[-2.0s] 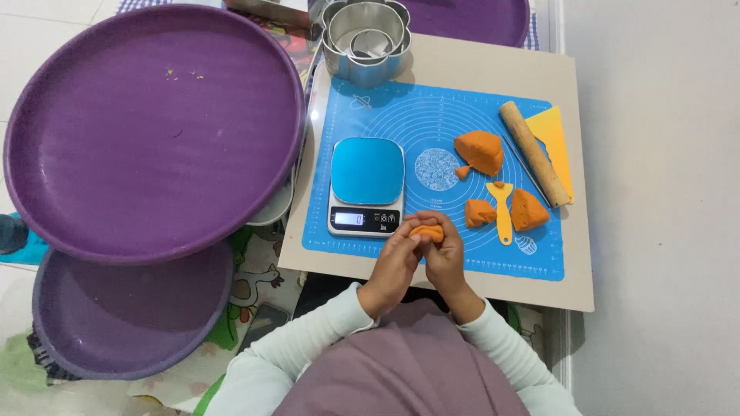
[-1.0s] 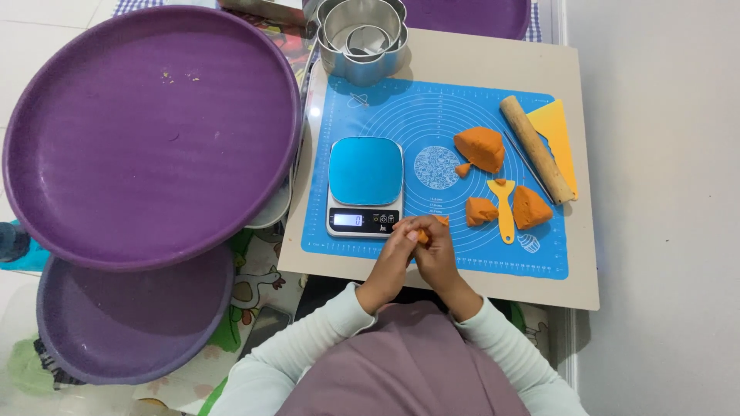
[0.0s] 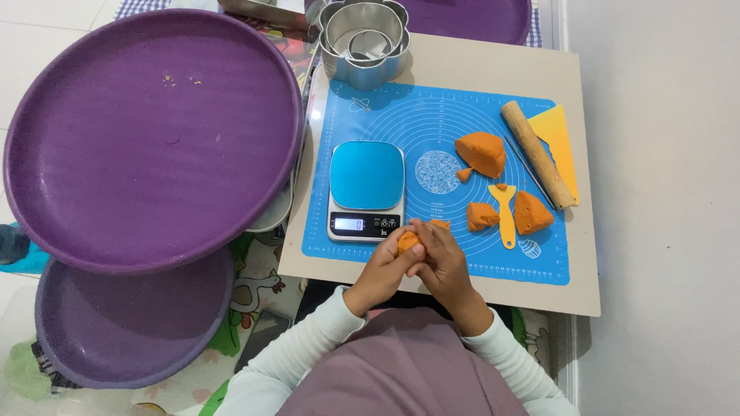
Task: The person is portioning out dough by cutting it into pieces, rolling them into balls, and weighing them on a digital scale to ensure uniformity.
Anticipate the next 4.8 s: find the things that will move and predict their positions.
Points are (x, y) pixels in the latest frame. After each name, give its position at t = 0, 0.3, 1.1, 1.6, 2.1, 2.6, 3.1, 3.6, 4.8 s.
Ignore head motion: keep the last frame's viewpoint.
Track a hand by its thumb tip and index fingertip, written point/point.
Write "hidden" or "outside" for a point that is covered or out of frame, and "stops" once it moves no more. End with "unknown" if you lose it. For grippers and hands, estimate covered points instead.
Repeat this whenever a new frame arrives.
orange dough ball: (407, 243) (409, 251) (402, 245) (414, 263) (415, 254) (408, 253) (398, 243) (408, 251) hidden
left hand: (420, 246)/(427, 231) (415, 259)/(434, 247) (404, 233)/(412, 225) (418, 249)/(432, 249) (418, 245)/(436, 244) (406, 231)/(427, 257) (406, 248)/(412, 222) (404, 243)/(414, 226) (402, 240)/(435, 248)
right hand: (403, 272)/(415, 220) (407, 265)/(421, 208) (399, 267)/(412, 216) (412, 248)/(401, 241) (441, 244)/(412, 219) (399, 250)/(398, 228) (390, 270)/(410, 212) (404, 246)/(394, 236) (406, 246)/(400, 232)

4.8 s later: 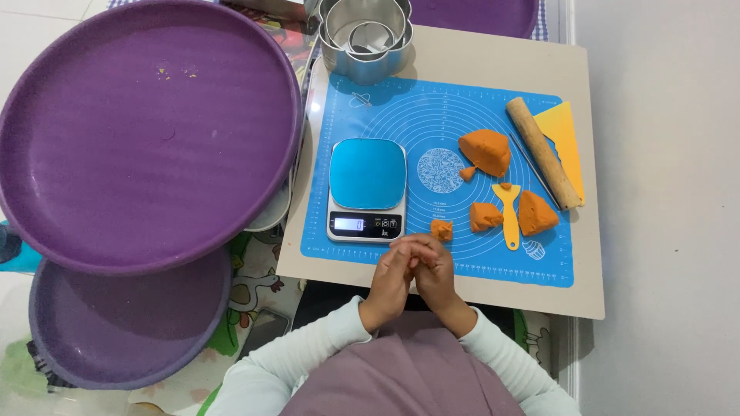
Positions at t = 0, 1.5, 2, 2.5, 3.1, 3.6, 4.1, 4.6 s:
orange dough ball: hidden (419, 243) (411, 244) (403, 245) (414, 261) (414, 272) (397, 259) (380, 245)
left hand: (404, 243)/(438, 251) (420, 251)/(427, 224) (437, 258)/(442, 231) (406, 245)/(420, 236) (404, 249)/(432, 248) (413, 261)/(437, 267) (419, 246)/(422, 277) (348, 234)/(400, 209)
right hand: (408, 249)/(402, 234) (424, 249)/(420, 214) (441, 231)/(432, 225) (425, 247)/(407, 218) (424, 270)/(410, 243) (420, 269)/(420, 238) (392, 260)/(391, 251) (382, 280)/(386, 223)

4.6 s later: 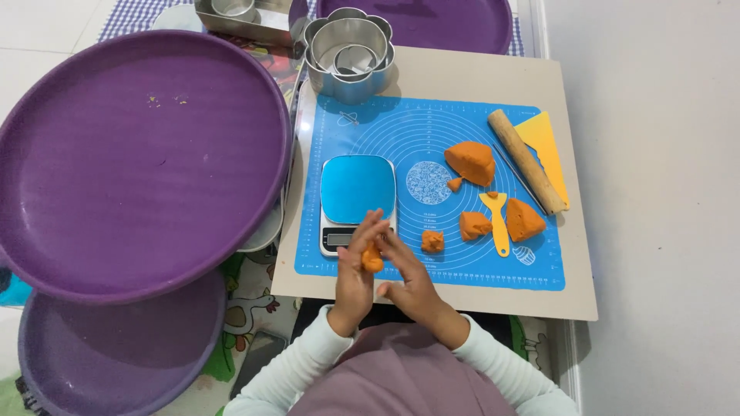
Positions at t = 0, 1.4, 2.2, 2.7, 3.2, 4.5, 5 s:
orange dough ball: (371, 258) (398, 254) (403, 271) (406, 266) (404, 268) (387, 269) (405, 276)
left hand: (339, 249)/(389, 221) (387, 250)/(399, 230) (396, 260)/(416, 252) (407, 262)/(429, 259) (399, 256)/(420, 267) (387, 250)/(401, 247) (399, 249)/(422, 261)
right hand: (375, 293)/(377, 236) (400, 263)/(401, 240) (405, 272)/(411, 245) (406, 262)/(396, 240) (400, 273)/(394, 243) (396, 268)/(398, 232) (406, 257)/(396, 233)

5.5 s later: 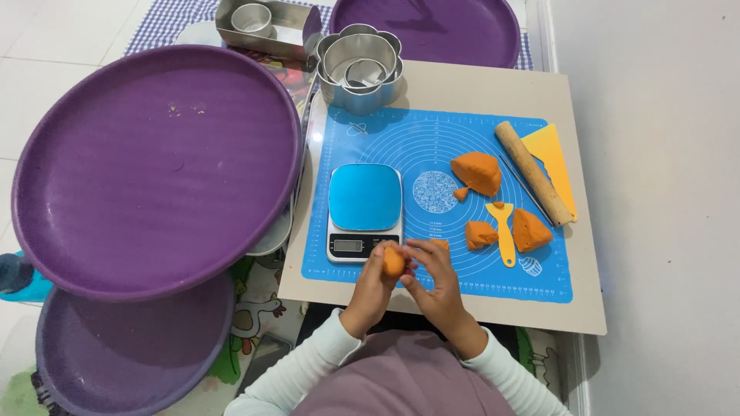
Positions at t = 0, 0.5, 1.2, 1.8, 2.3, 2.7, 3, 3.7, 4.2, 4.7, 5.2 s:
orange dough ball: (393, 262) (408, 272) (424, 273) (410, 269) (419, 262) (419, 256) (427, 258) (408, 273) stops
left hand: (377, 248)/(400, 252) (403, 254)/(420, 255) (404, 262)/(403, 230) (411, 264)/(417, 257) (425, 278)/(421, 245) (408, 275)/(405, 237) (424, 283)/(412, 237) (405, 261)/(413, 251) (419, 274)/(430, 258) (403, 273)/(429, 279) (407, 270)/(416, 277)
right hand: (400, 277)/(404, 247) (399, 285)/(402, 251) (416, 289)/(417, 266) (407, 279)/(400, 246) (421, 255)/(410, 247) (416, 269)/(412, 234) (434, 259)/(417, 243) (408, 288)/(400, 249) (421, 268)/(421, 263) (405, 278)/(396, 252) (402, 283)/(397, 243)

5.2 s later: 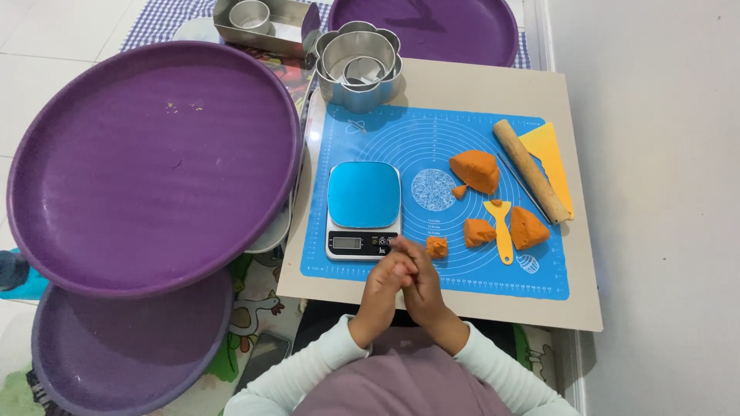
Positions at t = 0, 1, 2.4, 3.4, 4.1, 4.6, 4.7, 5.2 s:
orange dough ball: (409, 272) (410, 265) (348, 249) (339, 250) (348, 205) (366, 191) stops
left hand: (406, 265)/(415, 272) (413, 271)/(425, 248) (343, 244)/(354, 235) (331, 223)/(340, 240) (341, 197)/(349, 182) (381, 202)/(371, 181) (379, 202)/(365, 166) (375, 227)/(369, 205)
right hand: (401, 278)/(397, 238) (421, 261)/(407, 264) (425, 254)/(418, 245) (425, 254)/(420, 246) (430, 251)/(423, 242) (432, 254)/(429, 241) (436, 253)/(434, 243) (432, 255)/(439, 233)

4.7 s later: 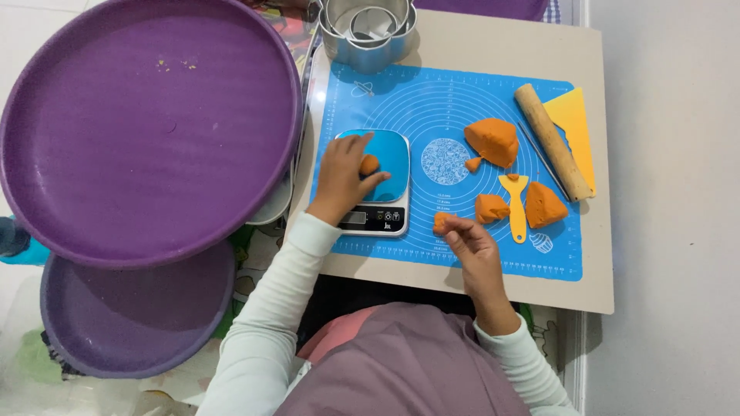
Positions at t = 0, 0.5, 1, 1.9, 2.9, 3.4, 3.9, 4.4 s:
orange dough ball: (368, 165) (369, 165) (369, 165) (369, 165) (369, 165) (369, 165) (366, 162) (420, 73)
orange dough piece: (442, 223) (446, 223) (461, 234) (439, 266) (383, 239) (342, 195) (315, 182) (315, 170)
left hand: (387, 175)/(373, 135) (382, 204)/(376, 179) (435, 242)/(438, 217) (456, 274)/(444, 271) (406, 233)/(406, 241) (327, 195)/(343, 179) (312, 180)/(312, 169) (328, 182)/(316, 163)
right hand: (446, 232)/(444, 221) (441, 232)/(450, 209) (457, 230)/(451, 227) (434, 275)/(431, 241) (452, 209)/(456, 188) (443, 215)/(449, 197) (357, 180)/(360, 135) (410, 86)/(413, 56)

